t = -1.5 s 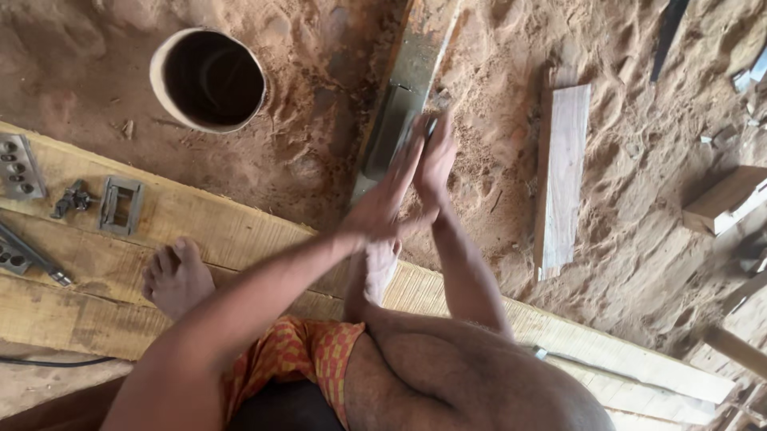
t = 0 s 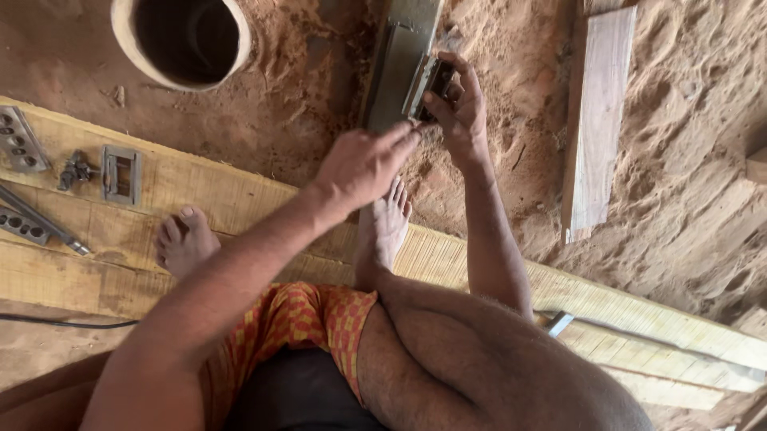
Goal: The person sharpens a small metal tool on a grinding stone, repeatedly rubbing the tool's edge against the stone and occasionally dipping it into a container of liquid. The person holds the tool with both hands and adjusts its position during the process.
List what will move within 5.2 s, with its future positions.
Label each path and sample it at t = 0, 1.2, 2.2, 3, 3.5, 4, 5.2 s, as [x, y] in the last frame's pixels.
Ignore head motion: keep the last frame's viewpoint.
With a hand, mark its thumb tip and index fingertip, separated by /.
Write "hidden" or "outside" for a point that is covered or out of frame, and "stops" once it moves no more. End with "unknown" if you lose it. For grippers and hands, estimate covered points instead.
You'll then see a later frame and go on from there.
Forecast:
metal blade in sharpening holder: [429, 89] [416, 105] [420, 106] [434, 64] [433, 65] [435, 57] [406, 122]
left hand: [400, 149]/[415, 135] [378, 180]/[405, 132] [398, 196]/[403, 127] [400, 154]/[417, 79] [410, 162]/[411, 81] [392, 156]/[405, 76] [383, 206]/[385, 138]
right hand: [424, 92]/[441, 52] [415, 98]/[425, 74] [420, 100]/[423, 79] [433, 58]/[445, 33] [432, 64]/[439, 43] [431, 62]/[445, 36] [414, 113]/[419, 92]

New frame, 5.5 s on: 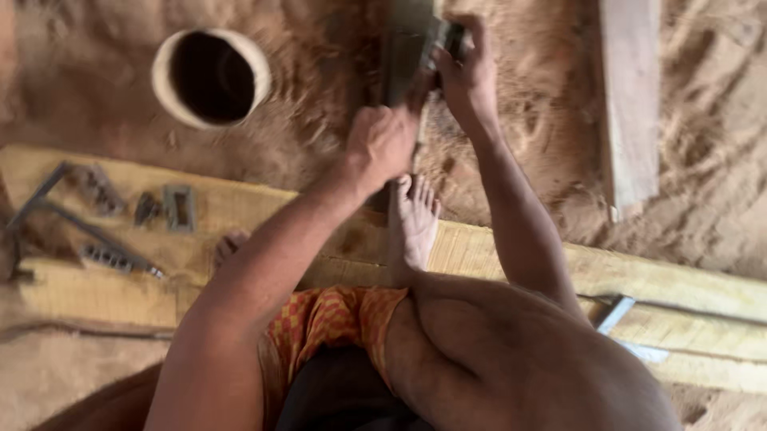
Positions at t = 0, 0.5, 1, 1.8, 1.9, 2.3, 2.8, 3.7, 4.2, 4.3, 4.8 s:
metal blade in sharpening holder: [443, 48] [448, 46] [448, 46] [435, 117] [445, 71] [433, 122] outside [421, 163] [434, 167] [442, 167] [448, 157]
left hand: [397, 148]/[394, 128] [413, 138]/[423, 68] [415, 145]/[424, 70] [411, 205]/[412, 131] [417, 166]/[417, 94] [411, 206]/[411, 133] [424, 71]/[442, 8] [236, 74]/[244, 71] [392, 73]/[398, 74] [409, 65]/[414, 70] [355, 67]/[371, 54]
right hand: [441, 49]/[450, 25] [448, 46]/[456, 19] [448, 43]/[455, 21] [429, 105]/[454, 81] [440, 64]/[453, 35] [431, 108]/[437, 86] outside [421, 162]/[436, 133] [432, 169]/[451, 141] [439, 172]/[463, 141] [446, 160]/[470, 134]

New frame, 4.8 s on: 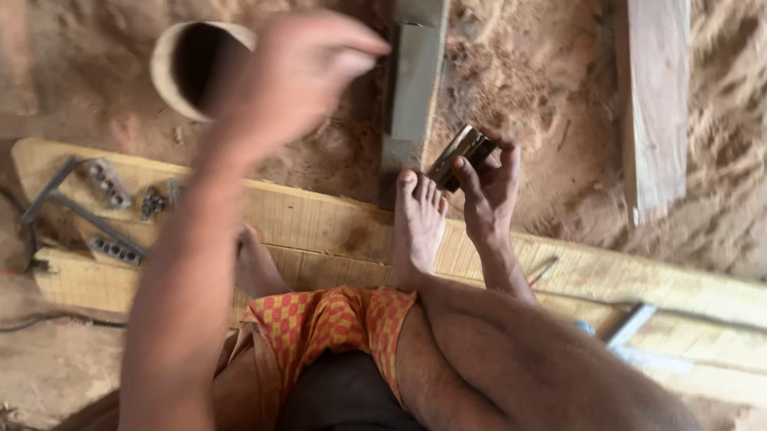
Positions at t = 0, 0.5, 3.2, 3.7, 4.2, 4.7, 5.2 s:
metal blade in sharpening holder: [460, 158] [461, 158] [488, 149] [491, 151] [491, 148] [449, 135] [431, 125]
left hand: [359, 65]/[376, 50] [237, 69]/[240, 66] [409, 80]/outside [393, 106]/[411, 55] outside [416, 126]/[419, 97] [403, 114]/[419, 97]
right hand: [458, 162]/[484, 134] [459, 160]/[484, 134] [486, 153]/[511, 133] [490, 151]/[518, 130] [489, 152]/[518, 130] [442, 144]/[468, 113] [424, 133]/[461, 108]

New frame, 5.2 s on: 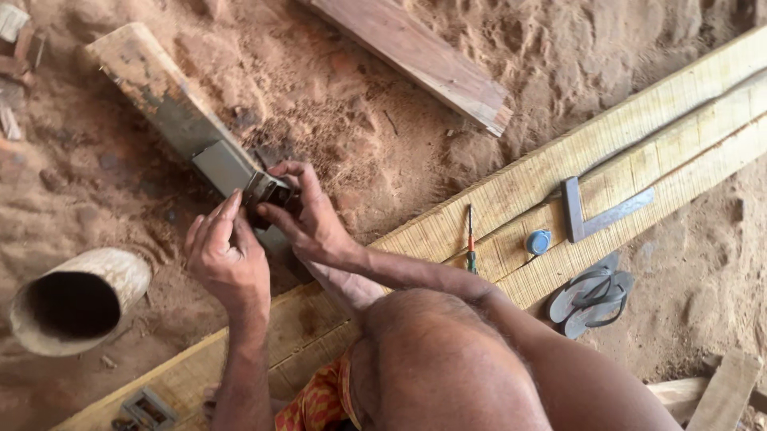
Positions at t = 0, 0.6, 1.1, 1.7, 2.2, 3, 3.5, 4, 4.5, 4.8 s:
metal blade in sharpening holder: [264, 200] [266, 195] [269, 197] [286, 173] [301, 167] stops
left hand: [239, 209]/[236, 190] [222, 200]/[218, 189] [229, 197]/[244, 187] [282, 187]/[266, 174] [303, 190]/[279, 170] [309, 190]/[282, 171] [309, 191]/[280, 172] stops
right hand: [263, 210]/[273, 172] [272, 204]/[280, 171] [276, 204]/[285, 172] [297, 173]/[291, 145] [308, 147]/[305, 140] [306, 153]/[308, 144] [303, 158]/[304, 144] [302, 160]/[300, 145] [297, 170]/[302, 144] [297, 173]/[301, 144]

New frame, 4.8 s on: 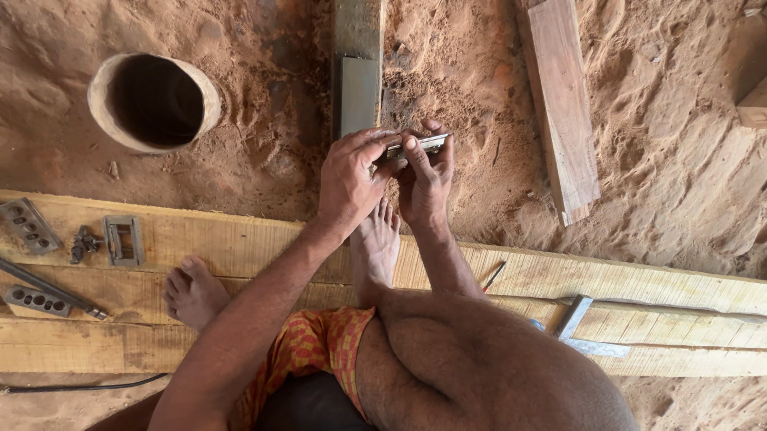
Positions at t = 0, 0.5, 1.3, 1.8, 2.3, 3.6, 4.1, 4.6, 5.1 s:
metal blade in sharpening holder: [416, 146] [415, 148] [415, 146] [418, 149] [417, 147] [408, 156] [404, 161] [391, 108] [386, 99]
left hand: [398, 165]/[396, 134] [400, 165]/[395, 134] [395, 165]/[394, 134] [394, 164]/[397, 139] [393, 163]/[396, 136] [399, 172]/[399, 149] [361, 139]/[362, 111] [420, 182]/[390, 120] [425, 178]/[386, 110]
right hand: [412, 145]/[428, 123] [411, 145]/[427, 123] [409, 145]/[426, 122] [401, 150]/[430, 120] [399, 151]/[429, 119] [468, 149]/[432, 133] [413, 173]/[410, 124] [394, 103]/[406, 84] [396, 90]/[403, 76]

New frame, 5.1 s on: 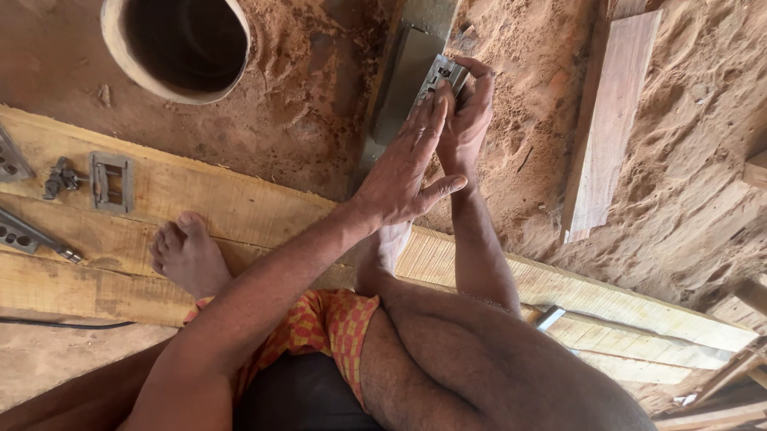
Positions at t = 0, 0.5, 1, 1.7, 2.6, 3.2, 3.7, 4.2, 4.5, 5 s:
metal blade in sharpening holder: [439, 86] [439, 85] [430, 117] [438, 100] [410, 142] [423, 114] [418, 121] [418, 122] [444, 65] [442, 66]
left hand: [462, 184]/[438, 100] [465, 195]/[448, 106] [451, 227]/[438, 137] [449, 208]/[444, 118] [431, 230]/[421, 147] [441, 211]/[425, 123] [444, 217]/[427, 128] [444, 218]/[423, 133] [467, 179]/[446, 84] [471, 172]/[443, 76]
right hand: [448, 76]/[460, 63] [450, 68]/[459, 61] [432, 97]/[448, 85] [443, 70]/[452, 61] [417, 102]/[424, 95] [424, 86]/[435, 77] [420, 84]/[429, 74] [417, 84]/[429, 70] [437, 45]/[454, 25] [439, 46]/[451, 31]

